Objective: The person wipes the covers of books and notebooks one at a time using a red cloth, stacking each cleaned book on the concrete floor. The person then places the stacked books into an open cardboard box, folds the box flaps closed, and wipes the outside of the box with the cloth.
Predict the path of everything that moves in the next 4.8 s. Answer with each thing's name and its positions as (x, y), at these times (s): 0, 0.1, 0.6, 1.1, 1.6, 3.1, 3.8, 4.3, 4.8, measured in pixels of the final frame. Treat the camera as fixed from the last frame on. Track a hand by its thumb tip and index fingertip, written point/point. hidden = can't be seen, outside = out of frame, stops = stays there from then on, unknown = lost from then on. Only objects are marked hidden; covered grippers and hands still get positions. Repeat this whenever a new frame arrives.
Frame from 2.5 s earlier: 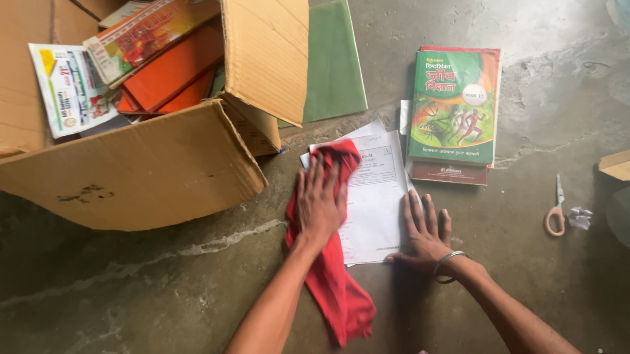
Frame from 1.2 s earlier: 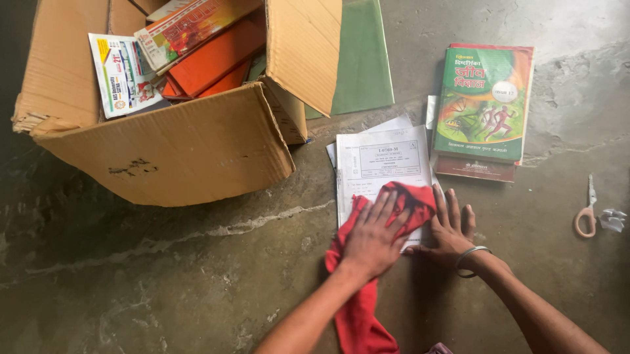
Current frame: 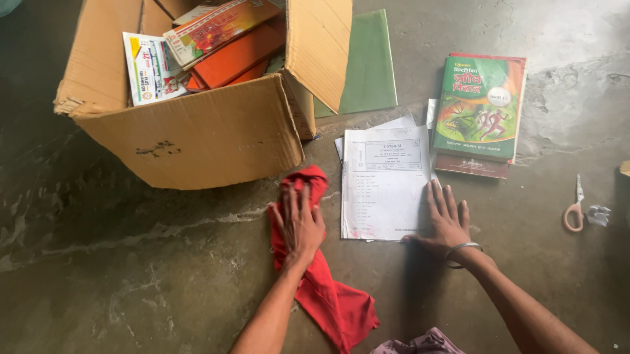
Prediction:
red cloth: (311, 262) (306, 262) (298, 251) (298, 251) (298, 251) (298, 251) (298, 251) (298, 251) (306, 258)
stack of white printed papers: (385, 183) (385, 183) (388, 192) (383, 183) (315, 46) (186, 44) stops
green biology textbook: (478, 108) (478, 108) (478, 108) (478, 108) (478, 108) (469, 120) (386, 186) (389, 189) (394, 181)
white and maroon booklet: (471, 166) (471, 166) (471, 166) (471, 166) (471, 166) (471, 166) (471, 166) (473, 148) (501, 151)
left hand: (316, 206)/(301, 184) (319, 207)/(306, 182) (356, 212)/(332, 191) (356, 204)/(345, 195) (285, 91)/(253, 62) (262, 84)/(245, 72) (269, 101)/(246, 78) (385, 238)/(388, 207) (307, 205)/(313, 184)
right hand: (404, 241)/(432, 185) (404, 240)/(430, 184) (414, 216)/(435, 196) (417, 211)/(418, 191) (446, 160)/(434, 140) (461, 168)/(458, 144) (390, 241)/(377, 224) (438, 212)/(443, 175) (404, 230)/(417, 177)

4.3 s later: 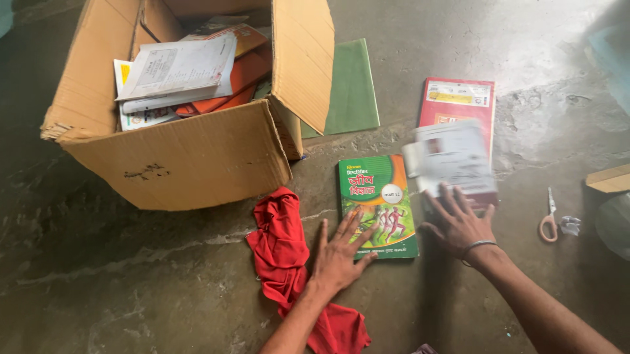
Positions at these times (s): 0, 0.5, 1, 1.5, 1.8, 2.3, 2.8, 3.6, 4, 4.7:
red cloth: (290, 270) (297, 278) (360, 235) (350, 257) (364, 227) (349, 246) (375, 221) (379, 228) (352, 251) (364, 253)
white and maroon booklet: (455, 165) (480, 163) stops
left hand: (375, 255)/(376, 224) (297, 224)/(303, 203) (379, 173)/(377, 154) (375, 222)/(376, 196) (380, 177)/(374, 153) (372, 213)/(374, 189) (401, 185)/(397, 158) (403, 185)/(400, 160) (374, 217)/(378, 194) (390, 224)/(392, 198)
right hand: (425, 227)/(428, 191) (393, 246)/(404, 194) (388, 262)/(406, 196) (389, 266)/(411, 197) (386, 262)/(408, 199) (389, 266)/(409, 198) (406, 232)/(408, 190) (394, 259)/(405, 199) (392, 266)/(412, 195) (415, 233)/(413, 188)

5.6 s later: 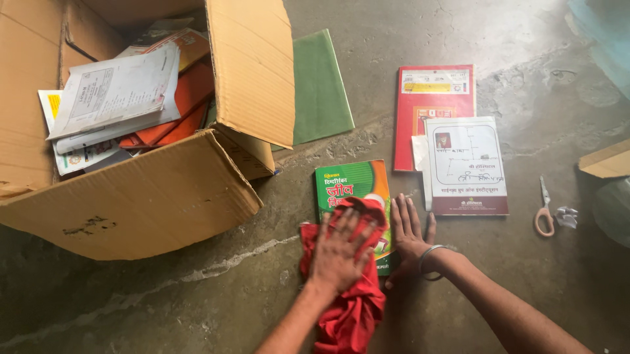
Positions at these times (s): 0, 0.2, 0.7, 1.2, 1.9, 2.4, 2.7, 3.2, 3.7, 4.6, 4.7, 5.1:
red cloth: (348, 279) (340, 250) (352, 275) (318, 299) (322, 299) (313, 277) (328, 250) (326, 277) (335, 260) (340, 273) (326, 270) (319, 244)
green biology textbook: (354, 212) (354, 212) (354, 212) (351, 236) (344, 216) (359, 251) (364, 219) stops
left hand: (370, 248)/(371, 217) (355, 203)/(350, 176) (382, 247)/(383, 217) (330, 257)/(321, 230) (328, 257)/(321, 231) (256, 234)/(262, 223) (347, 202)/(334, 175) (362, 256)/(361, 225) (390, 237)/(378, 214) (390, 265)/(392, 242) (368, 250)/(369, 235) (366, 204)/(360, 186)
right hand: (389, 287)/(397, 205) (387, 288)/(396, 202) (387, 278)/(395, 202) (359, 249)/(392, 213) (375, 226)/(365, 196) (363, 265)/(355, 228) (380, 275)/(399, 201) (389, 286)/(398, 202) (387, 281)/(398, 203) (386, 271)/(407, 200) (383, 277)/(405, 201) (383, 281)/(401, 200)

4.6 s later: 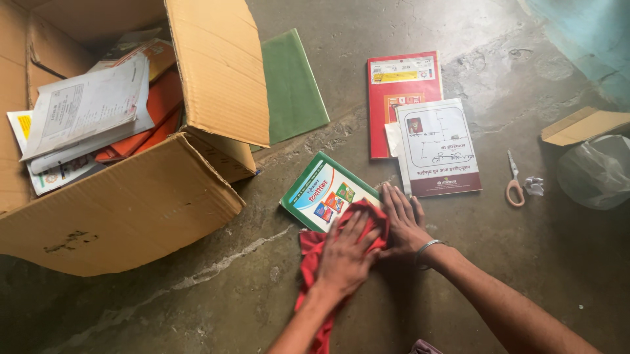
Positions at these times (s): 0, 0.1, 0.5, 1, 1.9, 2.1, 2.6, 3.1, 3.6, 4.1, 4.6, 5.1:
red cloth: (329, 265) (315, 265) (305, 236) (300, 261) (296, 243) (306, 224) (308, 257) (321, 230) (294, 236) (332, 254) (306, 218) (301, 259)
left hand: (376, 252)/(375, 230) (354, 240)/(354, 225) (347, 196)/(340, 178) (334, 223)/(327, 206) (319, 205)/(313, 187) (337, 182)/(328, 164) (342, 230)/(343, 214) (361, 204)/(360, 184) (327, 199)/(325, 184) (377, 239)/(374, 217) (339, 183)/(332, 165) (338, 231)/(341, 218)

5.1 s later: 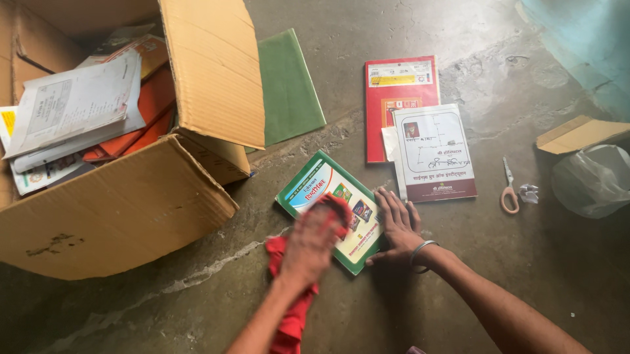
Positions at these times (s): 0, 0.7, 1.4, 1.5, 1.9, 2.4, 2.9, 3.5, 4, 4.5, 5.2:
red cloth: (299, 267) (324, 282) (284, 309) (282, 308) (286, 332) (286, 332) (286, 332) (286, 332) (281, 315) (280, 322) (323, 227)
green biology textbook: (332, 210) (332, 210) (339, 227) (339, 234) (320, 203) (59, 101) (99, 112) (99, 120) stops
white and maroon booklet: (433, 153) (433, 153) (433, 153) (433, 153) (433, 153) (433, 153) (433, 153) (432, 153) (378, 172) (336, 217) (334, 213)
left hand: (335, 237)/(338, 223) (369, 265)/(371, 247) (313, 258)/(304, 241) (311, 258)/(302, 238) (294, 214)/(286, 204) (84, 135)/(65, 119) (90, 123)/(76, 106) (295, 233)/(308, 207) (295, 256)/(295, 233) (273, 238)/(277, 210) (359, 198)/(356, 171)
right hand: (366, 267)/(379, 193) (370, 259)/(380, 196) (362, 236)/(386, 217) (360, 236)/(371, 218) (347, 214)/(351, 188) (387, 197)/(380, 195) (414, 210)/(411, 208) (441, 189)/(486, 165) (395, 208)/(395, 199) (366, 244)/(388, 194) (358, 248)/(390, 189)

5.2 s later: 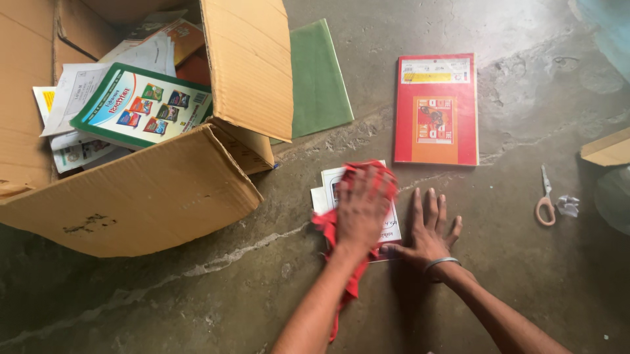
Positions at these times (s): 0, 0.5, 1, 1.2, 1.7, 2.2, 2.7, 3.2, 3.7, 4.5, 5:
red cloth: (352, 231) (309, 291) (306, 295) (305, 295) (306, 294) (361, 278) (360, 280) (327, 265) (304, 295) (299, 278) (299, 278)
white and maroon booklet: (362, 210) (362, 210) (354, 216) (386, 175) (371, 213) (366, 209) (366, 209) (366, 209) (366, 209) (370, 205) (79, 75)
left hand: (386, 199)/(385, 172) (333, 228)/(329, 204) (321, 227)/(317, 207) (314, 226)/(309, 208) (316, 233)/(310, 213) (385, 241)/(392, 209) (388, 244)/(397, 213) (354, 212)/(350, 183) (314, 234)/(304, 211) (354, 219)/(350, 203) (177, 100)/(147, 95)
right hand: (381, 250)/(419, 192) (380, 251)/(411, 202) (366, 245)/(372, 228) (397, 217)/(395, 173) (374, 258)/(381, 213) (389, 252)/(411, 196) (387, 254)/(410, 198) (383, 255)/(411, 197) (384, 248)/(416, 199) (390, 237)/(411, 201) (390, 235)/(410, 200)

